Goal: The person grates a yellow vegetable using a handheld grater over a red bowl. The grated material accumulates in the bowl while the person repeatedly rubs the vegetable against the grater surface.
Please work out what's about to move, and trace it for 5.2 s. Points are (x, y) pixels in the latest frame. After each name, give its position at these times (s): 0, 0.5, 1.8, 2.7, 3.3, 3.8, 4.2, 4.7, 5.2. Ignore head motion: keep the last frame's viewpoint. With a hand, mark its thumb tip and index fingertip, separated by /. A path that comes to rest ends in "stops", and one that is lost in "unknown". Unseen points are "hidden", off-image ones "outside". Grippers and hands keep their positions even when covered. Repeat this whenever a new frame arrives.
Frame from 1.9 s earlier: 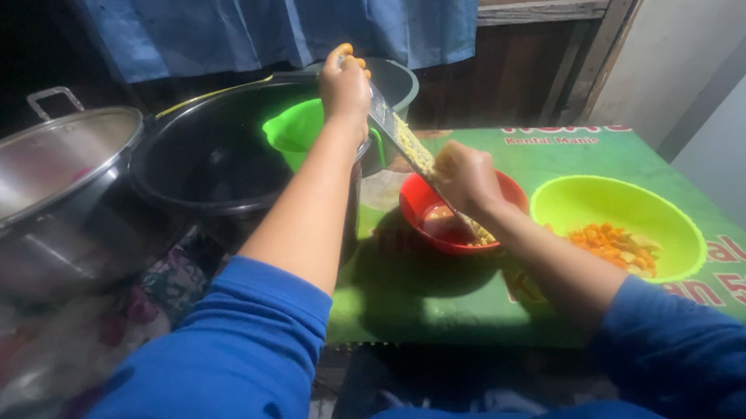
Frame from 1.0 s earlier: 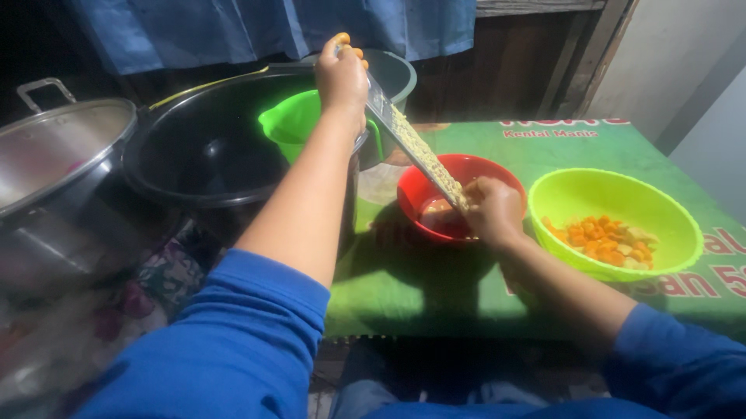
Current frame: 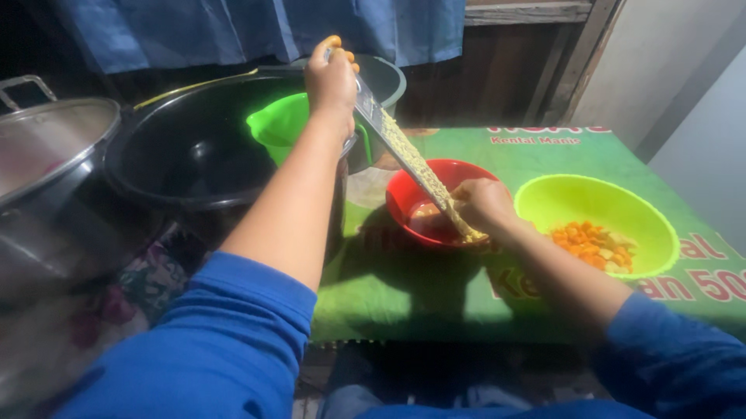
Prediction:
yellow root piece: hidden hidden (436, 172) (409, 145) (411, 146) (406, 141) stops
right hand: (454, 204)/(456, 196) (542, 205)/(534, 197) (442, 183)/(436, 163) (412, 157)/(413, 143) (419, 156)/(414, 141) (413, 151)/(411, 139) (412, 153)/(409, 142) (411, 152)/(407, 143) (413, 148)/(412, 139)

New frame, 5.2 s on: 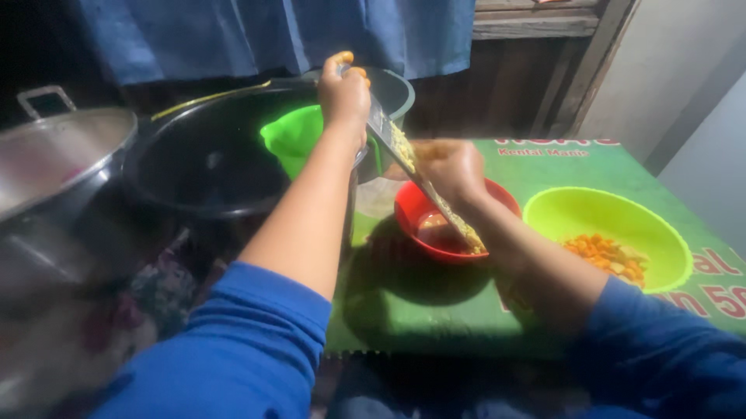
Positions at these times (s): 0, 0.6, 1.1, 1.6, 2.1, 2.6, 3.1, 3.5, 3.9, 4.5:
flat metal handheld grater: (406, 157) (404, 158) (385, 139) (401, 156) (403, 157) (404, 157) (404, 157) (407, 162) (406, 158) (405, 156)
yellow root piece: (418, 154) (420, 161) (391, 131) (413, 153) (414, 150) (418, 158) (418, 158) (442, 190) (440, 184) (443, 189)
right hand: (421, 162)/(420, 154) (428, 171)/(423, 159) (397, 137)/(394, 130) (416, 164)/(413, 153) (422, 161)/(417, 153) (424, 172)/(420, 163) (427, 169)/(423, 163) (438, 191)/(443, 188) stops

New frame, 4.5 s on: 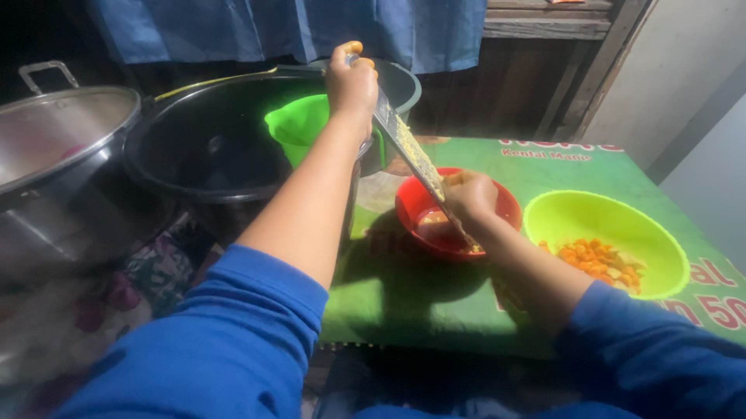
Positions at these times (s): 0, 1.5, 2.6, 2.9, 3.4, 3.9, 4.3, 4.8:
yellow root piece: (446, 185) (447, 188) (443, 181) (426, 151) (435, 164) (460, 210) (458, 216) (460, 189)
left hand: (366, 65)/(363, 45) (366, 69)/(364, 48) (366, 65)/(362, 45) (368, 64)/(364, 43) (368, 65)/(364, 43) (379, 53)/(368, 42) (377, 41)/(374, 41) (373, 41)/(373, 44)
right hand: (441, 182)/(444, 180) (438, 188)/(442, 184) (438, 187)/(443, 182) (431, 163)/(425, 151) (435, 172)/(432, 164) (454, 222)/(467, 205) (458, 231)/(460, 216) (453, 185)/(459, 182)

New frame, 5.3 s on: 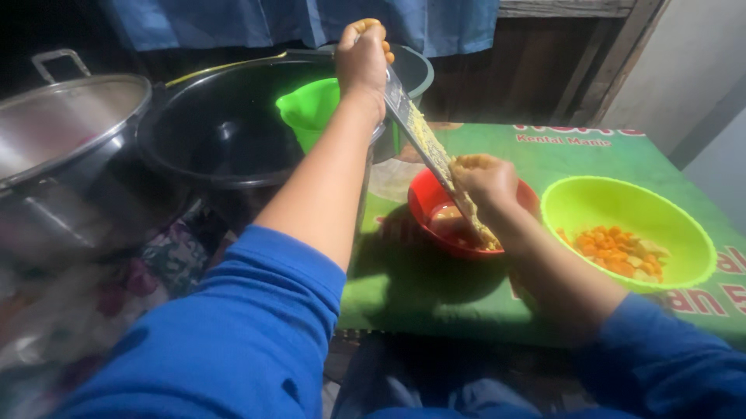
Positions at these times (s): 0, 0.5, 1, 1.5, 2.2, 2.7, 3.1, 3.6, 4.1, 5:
flat metal handheld grater: (422, 139) (424, 138) (425, 140) (426, 139) (425, 141) (422, 140) (423, 140) (424, 139) (423, 137) (439, 134)
yellow root piece: (456, 168) (456, 160) (450, 154) (443, 138) (439, 133) (433, 126) (433, 127) (432, 125) (432, 121) (468, 161)
left hand: (379, 28)/(382, 24) (371, 37)/(379, 23) (370, 40)/(378, 27) (371, 40)/(381, 27) (373, 42)/(383, 30) (371, 41)/(382, 32) (373, 42)/(382, 29) (366, 25)/(384, 25) (362, 18)/(383, 21) (415, 40)/(425, 54)
right hand: (449, 165)/(454, 158) (451, 156)/(457, 154) (447, 155)/(451, 154) (443, 144)/(447, 136) (441, 148)/(442, 133) (441, 137)/(436, 125) (442, 142)/(435, 130) (441, 140)/(438, 130) (443, 133)/(434, 120) (462, 162)/(467, 159)

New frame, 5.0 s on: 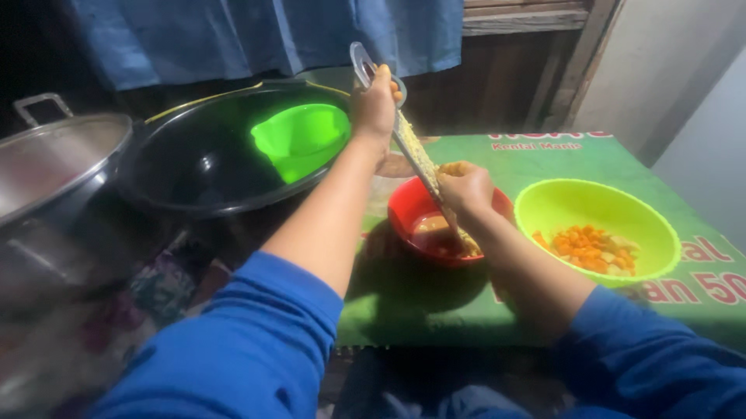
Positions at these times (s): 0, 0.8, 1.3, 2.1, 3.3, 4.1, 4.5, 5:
yellow root piece: (442, 173) (418, 136) (419, 139) (444, 178) (446, 186) (408, 133) (429, 158) (427, 150)
left hand: (383, 65)/(394, 77) (386, 76)/(397, 91) (387, 77)/(397, 90) (385, 54)/(379, 62) (344, 34)/(359, 39) (350, 41)/(365, 43) (350, 40)/(364, 36) (349, 37)/(365, 35)
right hand: (437, 175)/(441, 171) (426, 147)/(419, 134) (427, 148)/(419, 136) (440, 181)/(445, 175) (440, 183)/(444, 180) (418, 143)/(410, 132) (425, 163)/(425, 156) (423, 155)/(425, 146)

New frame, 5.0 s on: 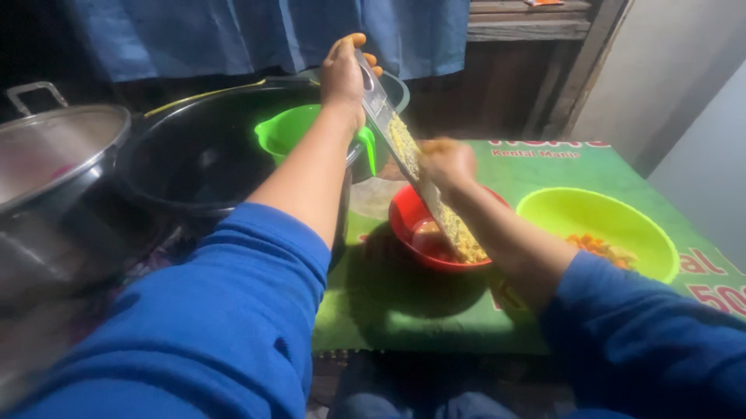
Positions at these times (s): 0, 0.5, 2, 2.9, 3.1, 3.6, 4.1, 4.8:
yellow root piece: (423, 152) (427, 157) (417, 143) (437, 173) (413, 141) (434, 164) (430, 169) (412, 137)
right hand: (419, 158)/(422, 149) (434, 161)/(424, 155) (420, 155)/(414, 144) (439, 174)/(430, 170) (423, 152)/(413, 146) (435, 174)/(435, 161) (438, 181)/(429, 167) (423, 153)/(410, 140)

